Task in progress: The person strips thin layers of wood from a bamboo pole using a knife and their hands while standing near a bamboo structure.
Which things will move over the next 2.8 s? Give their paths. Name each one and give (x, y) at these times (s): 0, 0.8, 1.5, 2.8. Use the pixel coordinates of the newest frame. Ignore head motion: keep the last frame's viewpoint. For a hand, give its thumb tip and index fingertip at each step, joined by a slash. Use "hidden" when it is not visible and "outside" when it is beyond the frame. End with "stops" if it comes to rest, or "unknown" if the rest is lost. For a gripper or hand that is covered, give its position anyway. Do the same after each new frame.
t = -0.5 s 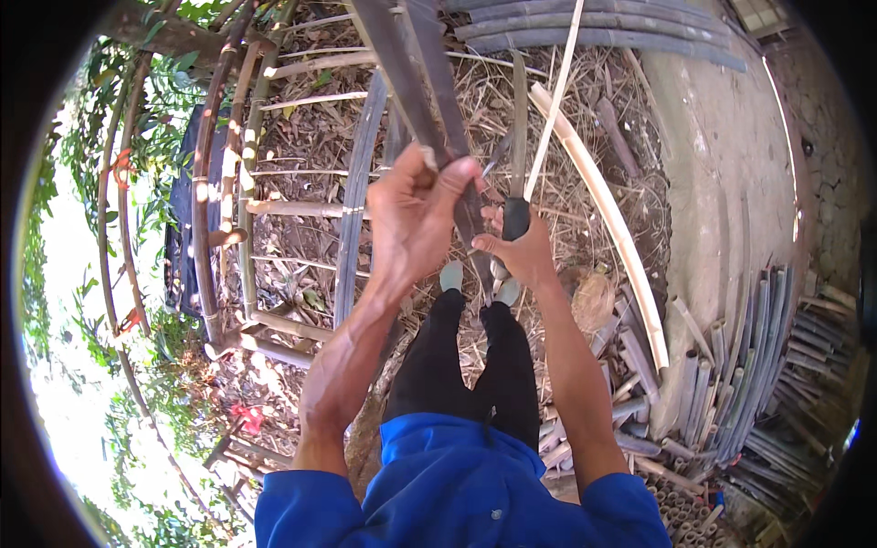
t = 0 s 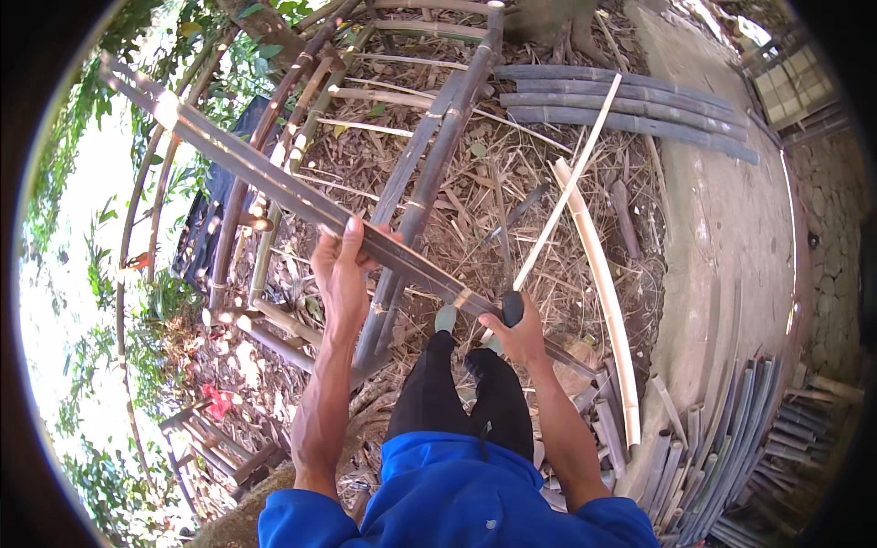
long dark split bamboo slat: (377, 247) (384, 303) (347, 237) (385, 217)
machete with black handle: (504, 249) (410, 231) (472, 288) (475, 298)
left hand: (351, 221)/(364, 224) (360, 304)/(346, 315) (339, 260)/(332, 277) (361, 258)/(355, 269)
right hand: (480, 317)/(505, 300) (436, 281)/(453, 254) (454, 318)/(475, 317) (463, 333)/(479, 338)

